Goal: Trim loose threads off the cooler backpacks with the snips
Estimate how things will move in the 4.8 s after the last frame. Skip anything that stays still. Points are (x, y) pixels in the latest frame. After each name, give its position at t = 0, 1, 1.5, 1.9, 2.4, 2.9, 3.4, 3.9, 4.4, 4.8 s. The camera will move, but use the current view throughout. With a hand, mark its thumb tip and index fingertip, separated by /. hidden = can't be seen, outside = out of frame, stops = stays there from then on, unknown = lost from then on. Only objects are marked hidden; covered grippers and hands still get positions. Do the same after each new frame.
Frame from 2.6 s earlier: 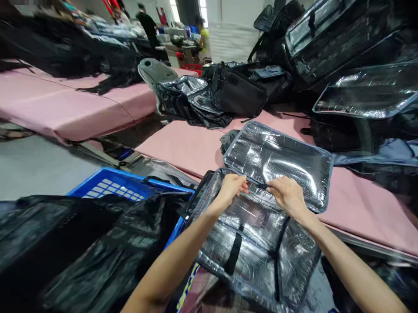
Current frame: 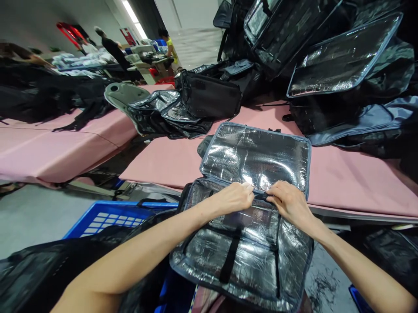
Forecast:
black thread snips: (263, 196) (260, 195) (254, 192) (248, 188) (253, 181) (254, 182) (256, 185) (254, 182) (258, 184) (259, 182)
left hand: (247, 194)/(247, 204) (240, 192)/(244, 193) (235, 193)/(238, 204) (233, 184)/(235, 183) (235, 182)/(234, 186) (235, 178)/(234, 181) stops
right hand: (269, 196)/(267, 196) (263, 194)/(263, 197) (257, 192)/(257, 192) (255, 189)/(252, 190) (254, 186)/(257, 191) (261, 183)/(258, 181) (264, 185)/(263, 185) (258, 180)/(261, 180) (268, 180)/(269, 185) (261, 181)/(264, 181)

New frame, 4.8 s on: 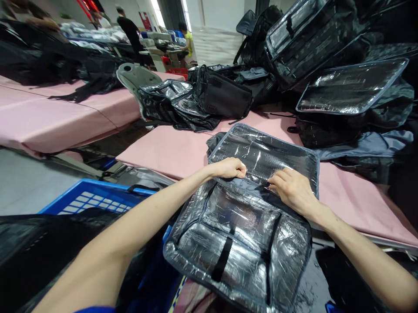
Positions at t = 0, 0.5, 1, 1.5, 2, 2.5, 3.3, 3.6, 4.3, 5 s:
camouflage cooler backpack with foil lining: (247, 217) (248, 215) (247, 214) (248, 213) (248, 212) (249, 207) (252, 217) (251, 218) (249, 212) (254, 211)
black thread snips: (266, 184) (256, 179) (253, 178) (251, 179) (246, 177) (266, 192) (268, 194) (258, 192) (288, 173) (261, 206)
left hand: (241, 177)/(240, 180) (242, 176)/(240, 180) (242, 176)/(240, 179) (242, 176)/(240, 179) (224, 168)/(222, 172) (207, 156)/(209, 159) (249, 187)/(242, 197) (248, 188)/(241, 197) (231, 184)/(233, 189) (245, 186)/(244, 194)
right hand: (269, 184)/(270, 185) (261, 179)/(263, 180) (259, 177)/(261, 179) (258, 179)/(261, 181) (251, 176)/(253, 175) (269, 190)/(264, 183) (265, 196)/(266, 186) (260, 191)/(263, 191) (279, 172)/(279, 173) (273, 193)/(267, 195)

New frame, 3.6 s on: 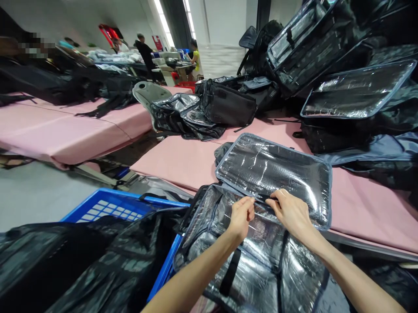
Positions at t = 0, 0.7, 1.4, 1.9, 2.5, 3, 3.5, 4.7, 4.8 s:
camouflage cooler backpack with foil lining: (260, 229) (257, 222) (263, 221) stops
black thread snips: (266, 201) (297, 181) (270, 216) (284, 204) (269, 196) (269, 195) (267, 191) (265, 196) (265, 195)
left hand: (256, 197)/(250, 206) (239, 193)/(241, 198) (253, 195)/(252, 203) (260, 200)/(254, 211) stops
right hand: (269, 200)/(271, 200) (287, 181)/(288, 182) (282, 202)/(276, 204) (280, 207)/(281, 196) (274, 196)/(275, 196) (273, 195)/(274, 195) (269, 193)/(268, 192) stops

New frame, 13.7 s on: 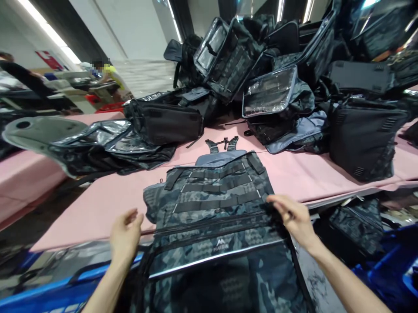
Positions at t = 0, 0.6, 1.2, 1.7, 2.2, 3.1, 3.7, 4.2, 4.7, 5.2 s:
camouflage cooler backpack with foil lining: (219, 235) (222, 213) (223, 211) stops
black thread snips: hidden (275, 165) (268, 172) (266, 172) (267, 172) (280, 156) (272, 159) (271, 160) (268, 160) (279, 153)
left hand: (153, 211)/(152, 210) (259, 176)/(255, 172) (258, 176)/(256, 171) (257, 175)/(255, 171) (255, 177)/(256, 171) (260, 163)/(263, 156) (257, 162)/(260, 162) (257, 163)/(260, 162) (257, 164)/(259, 164) (258, 166)/(260, 166)
right hand: (274, 205)/(264, 198) (266, 169)/(268, 161) (272, 172)/(271, 172) (271, 173)/(271, 172) (273, 172)/(273, 172) (269, 156)/(269, 163) (272, 162)/(274, 160) (271, 163)/(273, 161) (268, 162)/(269, 162) (282, 152)/(274, 157)

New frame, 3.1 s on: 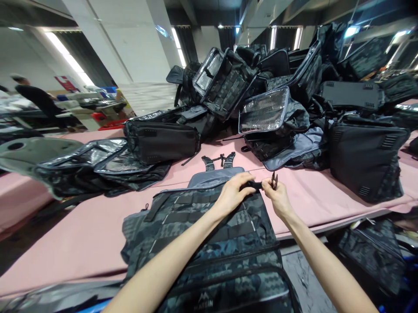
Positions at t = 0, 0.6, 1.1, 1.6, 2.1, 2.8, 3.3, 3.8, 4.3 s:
black thread snips: (274, 182) (265, 185) (264, 186) (261, 186) (272, 179) (263, 188) (265, 189) (277, 184) (269, 190)
left hand: (252, 190)/(255, 181) (249, 189)/(252, 188) (249, 189)/(252, 188) (249, 190)/(252, 190) (250, 194)/(253, 193) (250, 189)/(252, 189) (251, 189)/(252, 189) (243, 186)/(251, 184) (247, 198)/(250, 192)
right hand: (261, 183)/(263, 189) (265, 189)/(267, 186) (264, 189)/(266, 188) (262, 189)/(263, 188) (276, 179)/(267, 184) (267, 193)/(266, 190) (267, 193)/(266, 190) (277, 189)/(277, 185) (267, 194)/(267, 190)

